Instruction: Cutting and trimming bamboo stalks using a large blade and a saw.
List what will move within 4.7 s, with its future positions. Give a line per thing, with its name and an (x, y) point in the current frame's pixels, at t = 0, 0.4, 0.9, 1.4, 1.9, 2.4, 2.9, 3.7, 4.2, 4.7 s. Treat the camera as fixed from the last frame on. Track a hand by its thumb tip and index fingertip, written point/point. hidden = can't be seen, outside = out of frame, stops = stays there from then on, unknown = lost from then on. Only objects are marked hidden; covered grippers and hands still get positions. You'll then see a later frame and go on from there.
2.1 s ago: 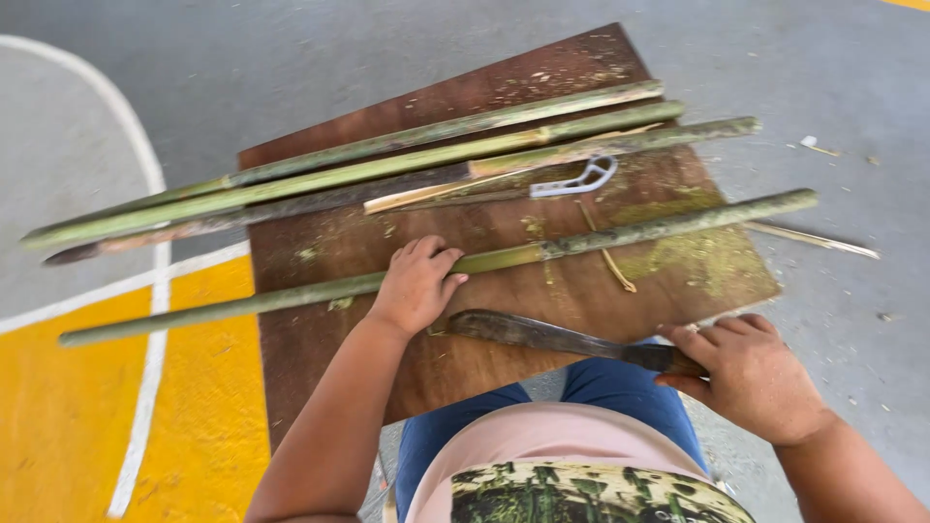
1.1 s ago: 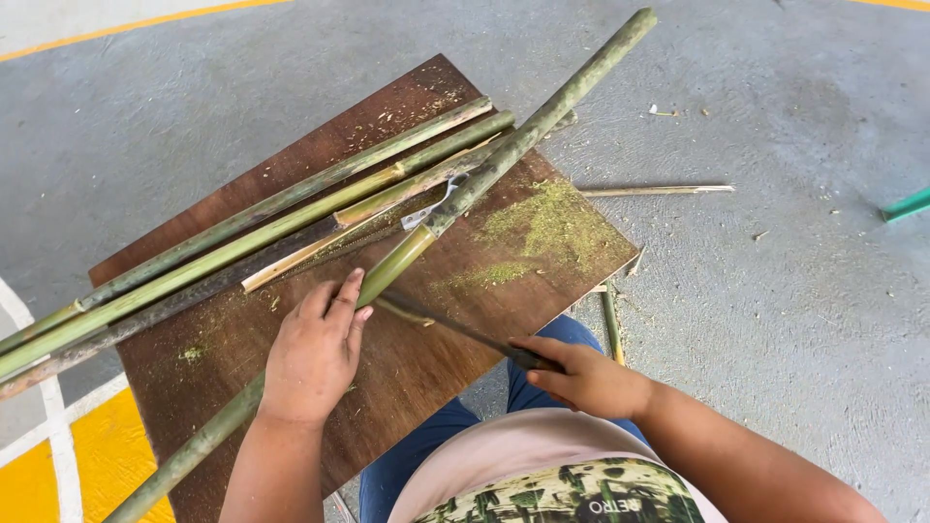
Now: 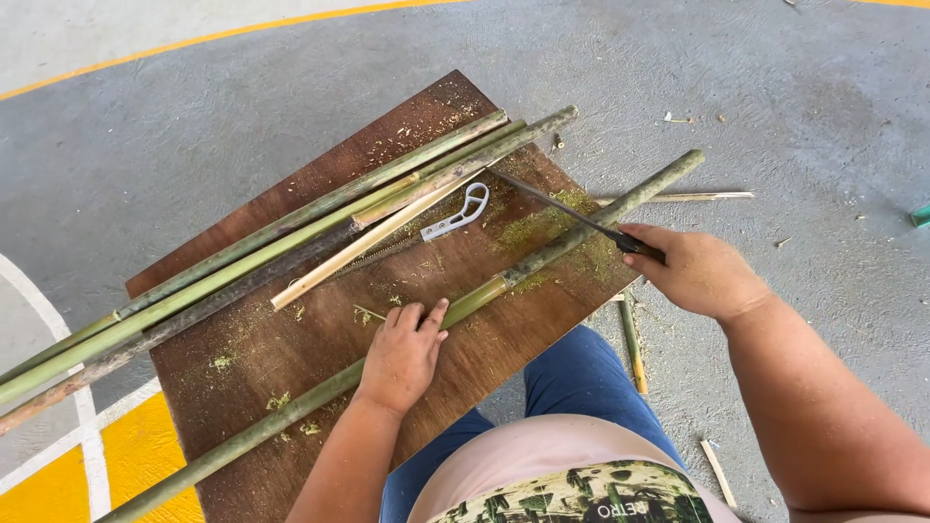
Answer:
machete with dark handle: (578, 216) (562, 208) (664, 224) (677, 235) (696, 248) (703, 249) (629, 259) (695, 176) (628, 219) (676, 170)
long mottled green bamboo stalk: (436, 323) (435, 323) (443, 315) (464, 298) (471, 295) (472, 294) stops
dark weathered bamboo stalk: (317, 243) (313, 233) (312, 222) stops
pale split bamboo strip: (389, 227) (381, 215) (353, 217) stops
light green bamboo stalk: (254, 263) (252, 252) (303, 211) stops
gray-green bamboo stalk: (264, 237) (259, 230) (302, 196) stops
left hand: (445, 336)/(444, 302) (447, 335)/(445, 300) (448, 328)/(447, 293) (512, 298)/(480, 289) (512, 293)/(481, 284) (510, 294)/(481, 282) (512, 293)/(484, 281) stops
right hand: (624, 258)/(624, 231) (600, 246)/(602, 218) (707, 297)/(696, 280) (675, 312)/(695, 299) (695, 311)/(683, 309) (727, 319)/(702, 318) (689, 302)/(694, 298) (712, 249)/(711, 236) (691, 258)/(693, 249) (706, 232)/(701, 222)

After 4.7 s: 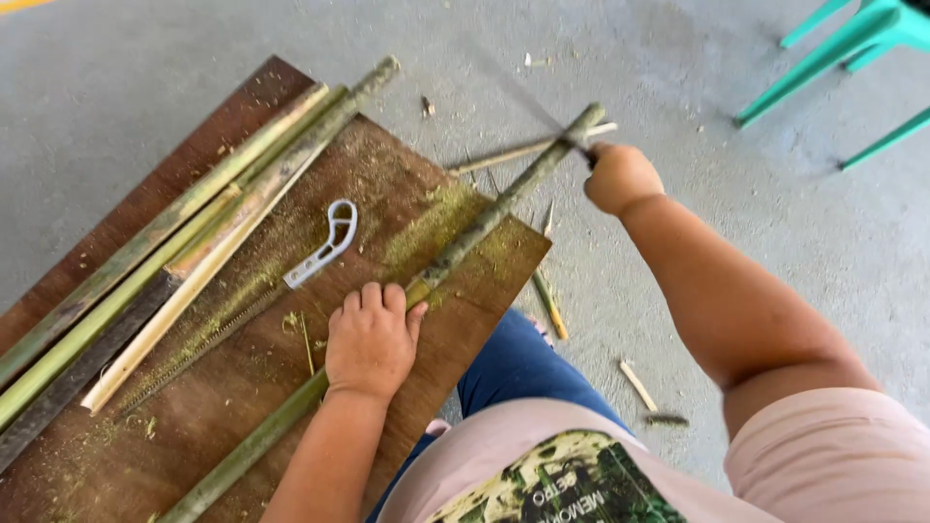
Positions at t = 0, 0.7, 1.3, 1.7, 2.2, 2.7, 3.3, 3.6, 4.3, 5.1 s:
machete with dark handle: (552, 123) (558, 114) (501, 175) (515, 152) (557, 119) (544, 142) (520, 130) (520, 163) (502, 172) (517, 158)
left hand: (423, 308)/(391, 306) (447, 328)/(392, 294) (463, 343)/(393, 301) (467, 346)/(395, 296) (469, 363)/(399, 293) (470, 365)/(402, 293) (419, 317)/(399, 300) (418, 323)/(398, 294) (446, 331)/(401, 286) (447, 327)/(404, 280)
right hand: (594, 182)/(588, 172) (594, 176)/(588, 171) (567, 212)/(564, 207) (582, 201)/(579, 193) (588, 192)/(592, 180) (579, 193)/(579, 180) (585, 178)/(580, 166) (591, 199)/(586, 192) (570, 221)/(570, 205) (586, 204)/(581, 190)

